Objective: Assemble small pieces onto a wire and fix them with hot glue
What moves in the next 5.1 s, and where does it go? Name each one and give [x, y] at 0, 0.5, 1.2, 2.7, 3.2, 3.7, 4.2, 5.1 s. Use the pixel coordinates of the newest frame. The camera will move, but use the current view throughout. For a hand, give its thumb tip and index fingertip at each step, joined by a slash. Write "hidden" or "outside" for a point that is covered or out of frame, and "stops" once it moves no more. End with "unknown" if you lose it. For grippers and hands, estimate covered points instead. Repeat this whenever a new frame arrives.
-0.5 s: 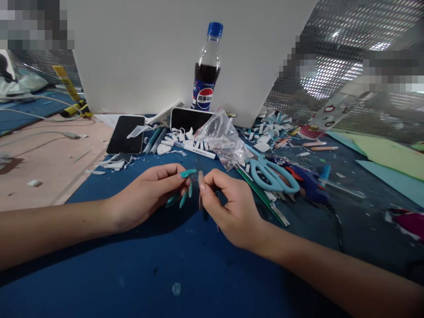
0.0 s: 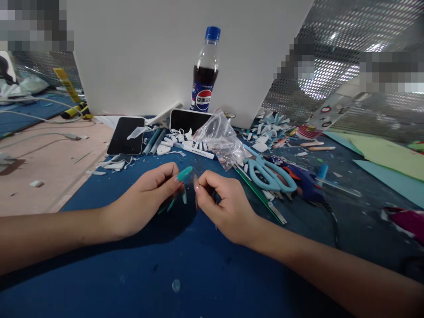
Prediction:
thin beaded wire: [193, 186] [193, 188] [211, 223] [211, 214] [221, 219] [216, 219] [214, 216] [217, 219]
left hand: [186, 174]/[174, 189] [187, 175]/[176, 189] [191, 175]/[180, 188] [192, 185]/[197, 186] [198, 168]/[192, 179] [195, 174]/[184, 187] stops
right hand: [198, 189]/[202, 202] [197, 186]/[202, 201] [197, 184]/[201, 200] [221, 165]/[224, 176] [223, 163]/[225, 182] [210, 180]/[214, 202] [204, 183]/[210, 205] [205, 181]/[209, 201]

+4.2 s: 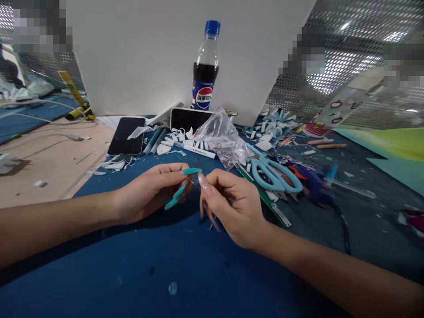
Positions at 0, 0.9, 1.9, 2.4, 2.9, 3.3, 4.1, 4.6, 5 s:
thin beaded wire: [212, 218] [215, 222] [218, 228] [209, 213] [218, 214] [226, 215] [217, 210] [212, 212] [218, 220]
left hand: [194, 176]/[181, 186] [194, 174]/[180, 186] [192, 172]/[185, 186] [180, 176]/[173, 189] [176, 170]/[168, 185] [181, 163]/[170, 178] [182, 158]/[174, 173] [189, 190]/[184, 201] [193, 209]/[194, 215]
right hand: [202, 183]/[208, 206] [202, 182]/[206, 202] [200, 184]/[205, 200] [195, 177]/[200, 196] [202, 163]/[189, 185] [222, 154]/[194, 180] [228, 160]/[227, 158] [258, 253]/[228, 225] [238, 244]/[224, 224]

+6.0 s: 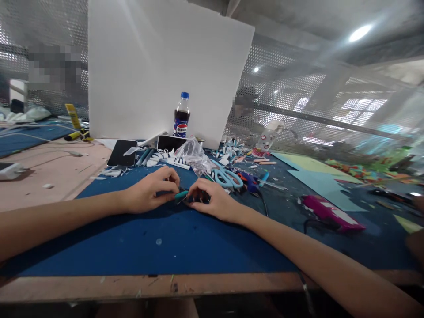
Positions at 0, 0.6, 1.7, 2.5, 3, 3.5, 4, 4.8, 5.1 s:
thin beaded wire: [186, 201] [183, 198] [186, 197] [186, 190] [182, 186] [180, 183] stops
blue hot glue gun: [248, 181] [248, 181] [252, 184] [233, 173] [217, 164] [206, 171] stops
left hand: [176, 192]/[175, 199] [175, 186]/[171, 193] [175, 187]/[173, 195] [165, 170]/[171, 174] [163, 165]/[164, 170] [166, 163]/[164, 167] [168, 164]/[166, 167] stops
right hand: [190, 204]/[189, 199] [186, 206]/[185, 196] [241, 174]/[250, 174] unknown

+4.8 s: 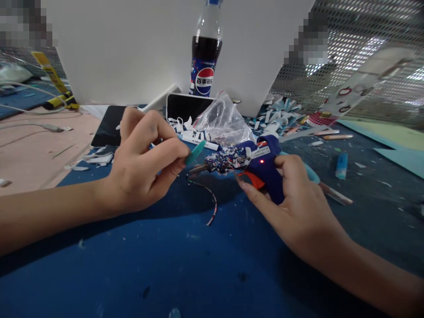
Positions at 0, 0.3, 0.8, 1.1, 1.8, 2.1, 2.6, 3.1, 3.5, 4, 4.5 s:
left hand: [185, 150]/[180, 158] [185, 151]/[182, 159] [185, 150]/[181, 158] [185, 149]/[182, 159] [189, 157]/[182, 163] [190, 157]/[182, 162] [191, 159]/[181, 161] [188, 159]/[184, 164] [185, 153]/[181, 164] stops
right hand: [244, 183]/[261, 170] [244, 183]/[259, 170] [245, 183]/[260, 171] [247, 183]/[260, 171] [244, 182]/[260, 170] [243, 182]/[261, 169] [239, 183]/[259, 169] [237, 184]/[259, 169] stops

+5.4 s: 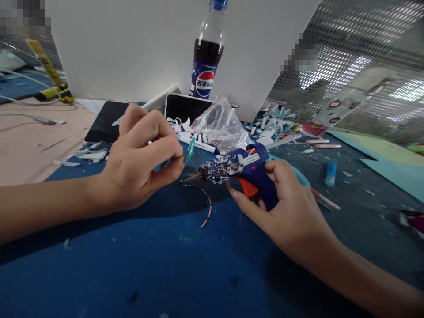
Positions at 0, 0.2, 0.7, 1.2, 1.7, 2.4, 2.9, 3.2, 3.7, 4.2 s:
blue hot glue gun: [247, 166] [248, 166] [249, 166] [249, 166] [258, 162] [259, 161] [259, 162] [260, 163] [258, 164] [255, 164]
right hand: [232, 187]/[255, 178] [232, 188]/[254, 177] [233, 188]/[257, 177] [233, 189]/[256, 175] [237, 185]/[264, 174] [235, 183]/[266, 172] [242, 185]/[267, 173] [242, 186]/[269, 176] [240, 186]/[268, 176] [241, 187]/[264, 178]

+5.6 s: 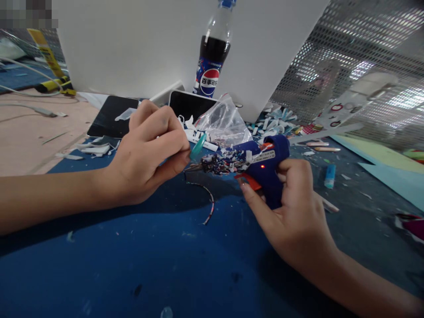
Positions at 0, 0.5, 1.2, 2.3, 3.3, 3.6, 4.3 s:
left hand: [188, 148]/[177, 157] [188, 149]/[177, 157] [184, 145]/[179, 156] [190, 147]/[186, 153] [184, 144]/[178, 155] stops

